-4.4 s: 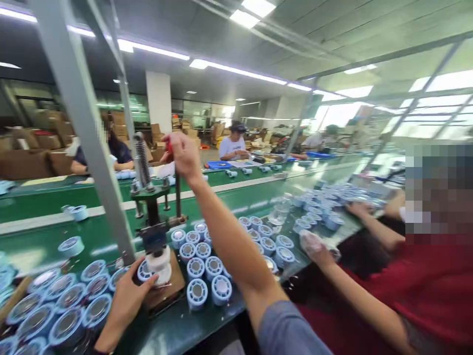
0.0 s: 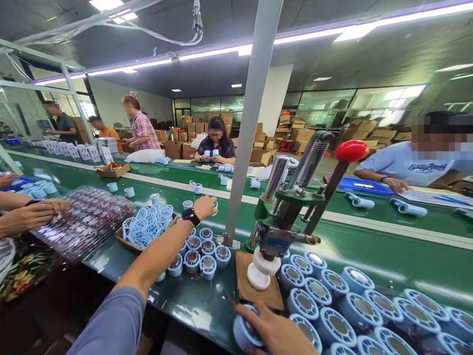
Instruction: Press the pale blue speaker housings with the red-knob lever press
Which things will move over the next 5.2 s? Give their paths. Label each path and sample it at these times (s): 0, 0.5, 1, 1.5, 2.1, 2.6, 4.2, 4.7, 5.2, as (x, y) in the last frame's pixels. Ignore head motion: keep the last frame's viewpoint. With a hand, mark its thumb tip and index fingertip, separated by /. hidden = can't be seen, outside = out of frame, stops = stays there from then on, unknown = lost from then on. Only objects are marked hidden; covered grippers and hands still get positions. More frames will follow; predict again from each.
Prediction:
red-knob press lever: (333, 184) (333, 184) (333, 184) (333, 184) (333, 184) (333, 184) hidden hidden (367, 290)
pale blue speaker housing: (248, 328) (206, 291) (229, 304) (244, 320) (269, 345) (271, 344) (241, 278) (259, 269) (260, 271)
pale blue speaker housing: (212, 207) (182, 291) (179, 280) stops
pale blue slotted ring: hidden hidden hidden (130, 218) (229, 317) (229, 311) (241, 273) (260, 263) (260, 266)
left hand: (220, 207)/(217, 201) (177, 299)/(188, 276) (139, 231)/(144, 226) (138, 215)/(135, 211) (214, 319)/(233, 322) (228, 322)/(232, 291) (250, 295)/(242, 269) (271, 285)/(266, 258) (267, 285)/(259, 251)
right hand: (260, 346)/(238, 308) (214, 302)/(203, 279) (221, 309)/(220, 296) unknown

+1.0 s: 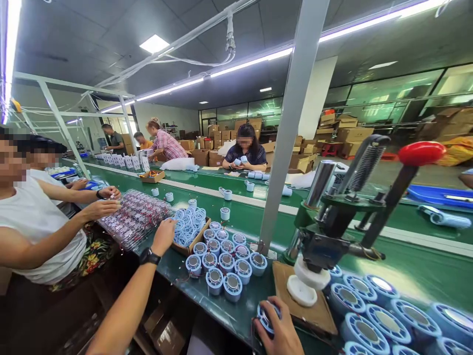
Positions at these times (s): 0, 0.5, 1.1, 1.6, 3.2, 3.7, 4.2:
red-knob press lever: (395, 192) (395, 192) (395, 192) (395, 192) hidden hidden (457, 316)
pale blue speaker housing: (268, 318) (287, 337) outside outside (282, 290) (304, 284) (305, 287)
pale blue slotted ring: hidden (170, 218) (269, 329) (269, 324) (282, 285) (304, 278) (305, 281)
left hand: (179, 230)/(183, 227) (177, 216)/(174, 213) (252, 327)/(275, 336) (269, 336)/(272, 303) (295, 310)/(283, 281) (319, 303)/(312, 274) (314, 304)/(302, 264)

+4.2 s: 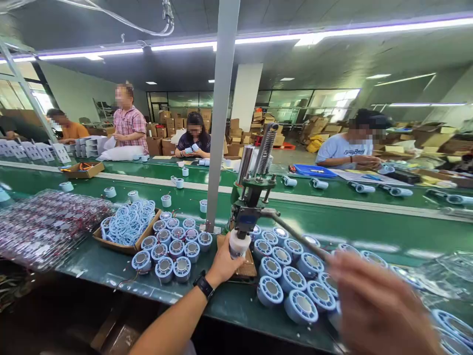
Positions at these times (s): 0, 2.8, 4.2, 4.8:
red-knob press lever: (307, 243) (289, 169) stops
pale blue slotted ring: hidden (215, 283) (224, 292) (221, 293)
left hand: (244, 260)/(236, 233) (211, 299)/(218, 266) (220, 302)/(220, 269) (221, 294)/(217, 274)

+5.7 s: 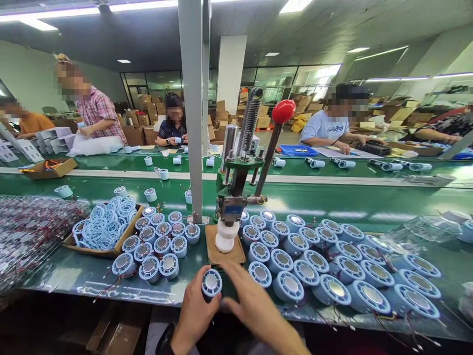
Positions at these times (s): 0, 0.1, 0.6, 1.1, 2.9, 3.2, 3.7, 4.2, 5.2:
pale blue speaker housing: (211, 286) (207, 268) (227, 239) (226, 238) (374, 217) hidden hidden hidden hidden
pale blue slotted ring: (211, 282) (207, 264) (227, 235) (226, 234) (375, 213) hidden hidden hidden hidden
pale blue slotted ring: hidden hidden hidden hidden (182, 254) (200, 279) (203, 279) (203, 281) (213, 286)
left hand: (213, 289)/(210, 265) (212, 275)/(209, 253) (233, 242)/(230, 226) (231, 248)/(220, 219) (176, 251)/(179, 245) (196, 275)/(202, 271) (201, 290)/(204, 271) (206, 294)/(205, 266) (211, 296)/(210, 269)
right hand: (233, 287)/(219, 259) (251, 247)/(243, 221) (277, 95)/(258, 104) unknown

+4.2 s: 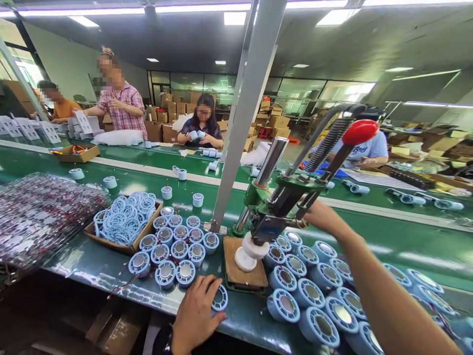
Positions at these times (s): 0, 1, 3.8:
red-knob press lever: (333, 168) (333, 168) (353, 183)
pale blue slotted ring: (218, 297) (232, 306) (250, 251)
pale blue speaker housing: hidden (236, 308) (249, 258)
left hand: (220, 311)/(222, 281) (229, 318)/(230, 287) (257, 273)/(253, 243)
right hand: (309, 219)/(300, 212) (240, 323)/(240, 291) (411, 144)/(396, 128)

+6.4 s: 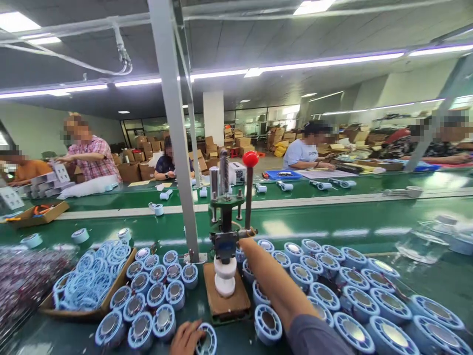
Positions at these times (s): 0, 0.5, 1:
pale blue speaker housing: hidden outside (221, 342)

